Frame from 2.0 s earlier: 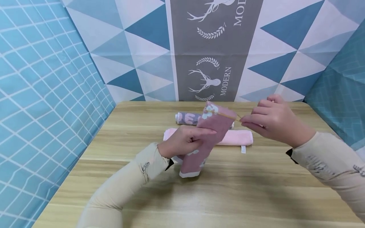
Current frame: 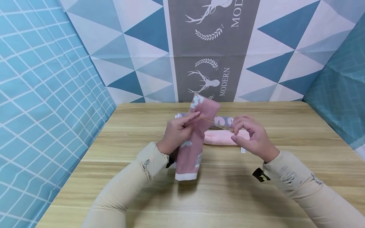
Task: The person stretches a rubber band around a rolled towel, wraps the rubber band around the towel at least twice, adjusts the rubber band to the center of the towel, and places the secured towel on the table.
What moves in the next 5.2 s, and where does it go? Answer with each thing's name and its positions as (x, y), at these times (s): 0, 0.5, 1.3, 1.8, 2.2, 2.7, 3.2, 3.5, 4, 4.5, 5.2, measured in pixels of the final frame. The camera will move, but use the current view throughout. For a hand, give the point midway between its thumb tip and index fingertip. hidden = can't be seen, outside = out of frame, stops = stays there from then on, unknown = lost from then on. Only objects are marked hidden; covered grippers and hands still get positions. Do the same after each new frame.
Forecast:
mauve towel with white flowers: (194, 136) (188, 134) (187, 135) (186, 135) (189, 139) (189, 139) (187, 140) (190, 143) (196, 147) (197, 157) (200, 157)
tan rubber band: (217, 125) (215, 118) (209, 128) (217, 118) (215, 128) (217, 128) (221, 123) (222, 131) (226, 132) (223, 133) (221, 129)
left hand: (192, 119) (188, 117) (188, 117) (188, 118) (191, 121) (192, 120) (192, 122) (194, 126) (200, 129) (211, 134) (209, 143)
right hand: (230, 135) (234, 123) (221, 144) (239, 120) (224, 138) (234, 142) (246, 126) (231, 137) (224, 131) (217, 137) (219, 129)

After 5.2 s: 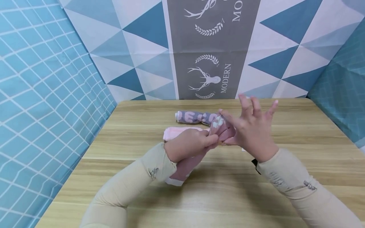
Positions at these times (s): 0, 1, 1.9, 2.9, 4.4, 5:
mauve towel with white flowers: (198, 156) (208, 150) (190, 135) (191, 137) (189, 137) (192, 147)
tan rubber band: (221, 128) hidden (208, 125) (209, 125) (218, 118) (219, 129)
left hand: (209, 141) (208, 134) (195, 113) (202, 115) (196, 115) (207, 125)

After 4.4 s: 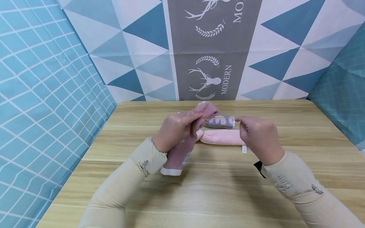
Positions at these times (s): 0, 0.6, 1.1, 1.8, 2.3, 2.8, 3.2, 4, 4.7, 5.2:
mauve towel with white flowers: (189, 139) (192, 149) (195, 158) (228, 146) (208, 159) (206, 141) (204, 137) (211, 146) (213, 157) (211, 156)
tan rubber band: (218, 120) (219, 132) (225, 139) (219, 141) (214, 129) (208, 116) (200, 118) (198, 135) (201, 140) (200, 142)
left hand: (196, 118) (208, 127) (216, 137) (212, 148) (211, 137) (200, 118) (191, 112) (191, 129) (197, 137) (198, 134)
right hand: (239, 120) (222, 137) (222, 144) (227, 150) unknown

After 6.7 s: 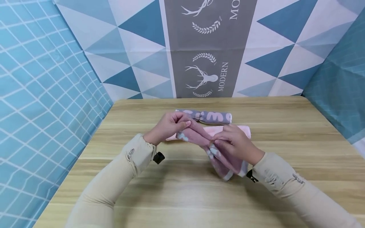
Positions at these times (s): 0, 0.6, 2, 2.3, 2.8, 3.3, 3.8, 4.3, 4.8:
mauve towel with white flowers: (209, 143) (209, 150) (204, 154) (198, 158) (197, 154) (204, 150) (209, 147) (212, 136) (208, 144)
tan rubber band: (210, 143) (207, 149) (199, 146) (197, 149) (198, 145) (204, 145) (213, 148) (214, 138) (207, 145)
left hand: (184, 126) (182, 142) (188, 135) (192, 133) (190, 127) (184, 126) (182, 120) (183, 120) (178, 126)
right hand: (210, 143) (214, 149) (198, 149) (198, 151) (200, 148) (212, 153) (224, 154) unknown

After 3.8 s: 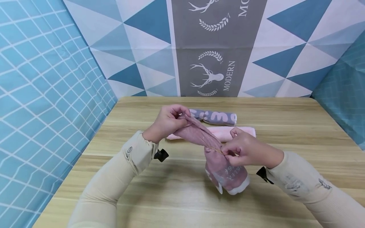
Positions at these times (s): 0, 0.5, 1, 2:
mauve towel with white flowers: (213, 148) (217, 138) (212, 145) (211, 158)
tan rubber band: (218, 150) (219, 140) (211, 146) (209, 158)
left hand: (186, 120) (187, 120) (182, 126) (192, 157)

